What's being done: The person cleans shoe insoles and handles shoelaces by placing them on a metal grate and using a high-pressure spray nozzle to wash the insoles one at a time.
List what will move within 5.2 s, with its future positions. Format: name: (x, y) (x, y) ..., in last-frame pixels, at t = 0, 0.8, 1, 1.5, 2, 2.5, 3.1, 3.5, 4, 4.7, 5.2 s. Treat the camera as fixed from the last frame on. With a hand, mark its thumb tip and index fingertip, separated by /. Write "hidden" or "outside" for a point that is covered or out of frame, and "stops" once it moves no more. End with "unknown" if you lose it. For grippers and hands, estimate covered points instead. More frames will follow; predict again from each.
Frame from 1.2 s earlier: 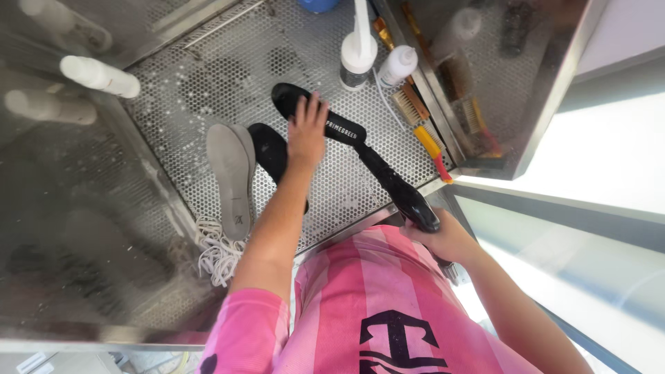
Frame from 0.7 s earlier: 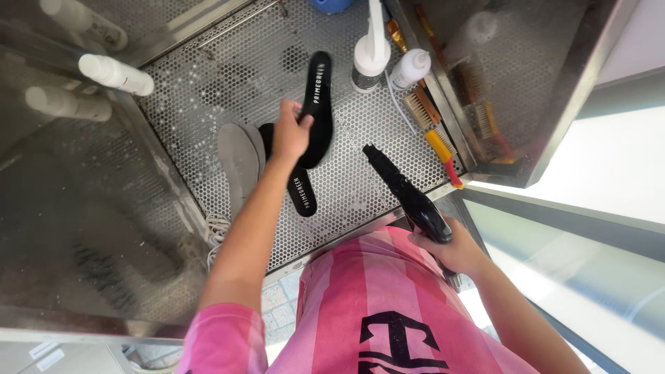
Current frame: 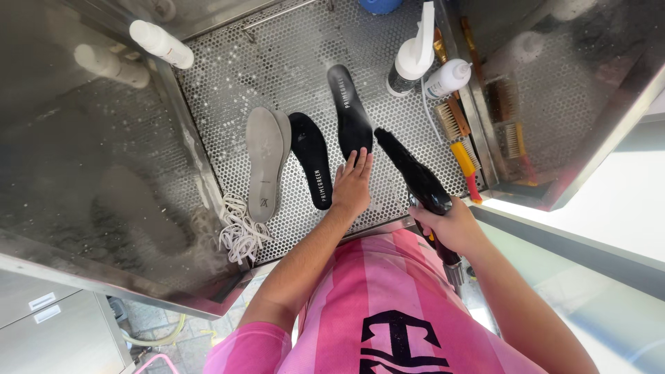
black Primegreen insole: (351, 112) (350, 114) (357, 113) (401, 143) stops
black Primegreen insole: (312, 160) (312, 160) (312, 160) (314, 156) (329, 125) (325, 128) (322, 128) (321, 129) (324, 128) (331, 153) (331, 151)
black spray gun: (423, 184) (423, 192) (428, 196) (423, 193) (416, 188) (406, 183) (397, 181) (403, 175) (427, 194) (399, 193) (393, 201)
left hand: (360, 184)/(369, 152) (364, 170)/(358, 146) (366, 160)/(359, 139) (347, 199)/(330, 176) (361, 178)/(348, 158) (358, 199)/(351, 166) (355, 203)/(352, 167) (358, 202)/(352, 167) (322, 124)/(334, 115) (356, 201)/(352, 177) (351, 201)/(353, 179)
right hand: (413, 211)/(420, 219) (415, 224)/(421, 226) (418, 231)/(425, 233) (416, 228)/(423, 225) (411, 222)/(414, 222) (398, 212)/(408, 218) (390, 214)/(399, 218) (393, 209)/(400, 211) (418, 228)/(425, 225) (394, 222)/(402, 224) (393, 233)/(402, 231)

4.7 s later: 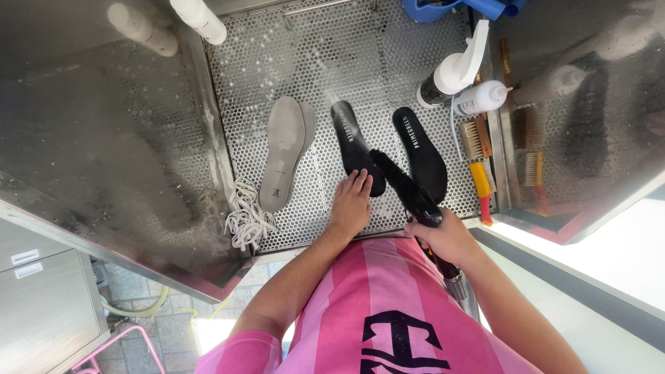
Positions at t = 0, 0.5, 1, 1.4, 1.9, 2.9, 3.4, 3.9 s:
black Primegreen insole: (421, 154) (421, 154) (421, 154) (421, 154) (452, 162) (293, 165) (294, 193) (222, 330)
black Primegreen insole: (356, 148) (357, 146) (361, 148) (418, 159) (436, 154) (287, 171) (298, 205) (225, 347)
black spray gun: (416, 199) (408, 206) (460, 192) (495, 194) (497, 185) (422, 153) stops
pair of grey insoles: (286, 152) (286, 152) (286, 152) (286, 152) (286, 152) (296, 141) (303, 178) (239, 303)
left hand: (367, 201)/(367, 176) (362, 199)/(368, 178) (363, 164)/(349, 139) (420, 162)/(399, 141) (444, 170)/(436, 153) (300, 174)/(268, 165) (301, 216)/(286, 205) (233, 358)/(227, 335)
right hand: (407, 228)/(415, 231) (404, 238)/(413, 238) (451, 225)/(455, 216) (489, 220)/(490, 217) (497, 208)/(497, 203) (419, 261)/(424, 229) outside outside

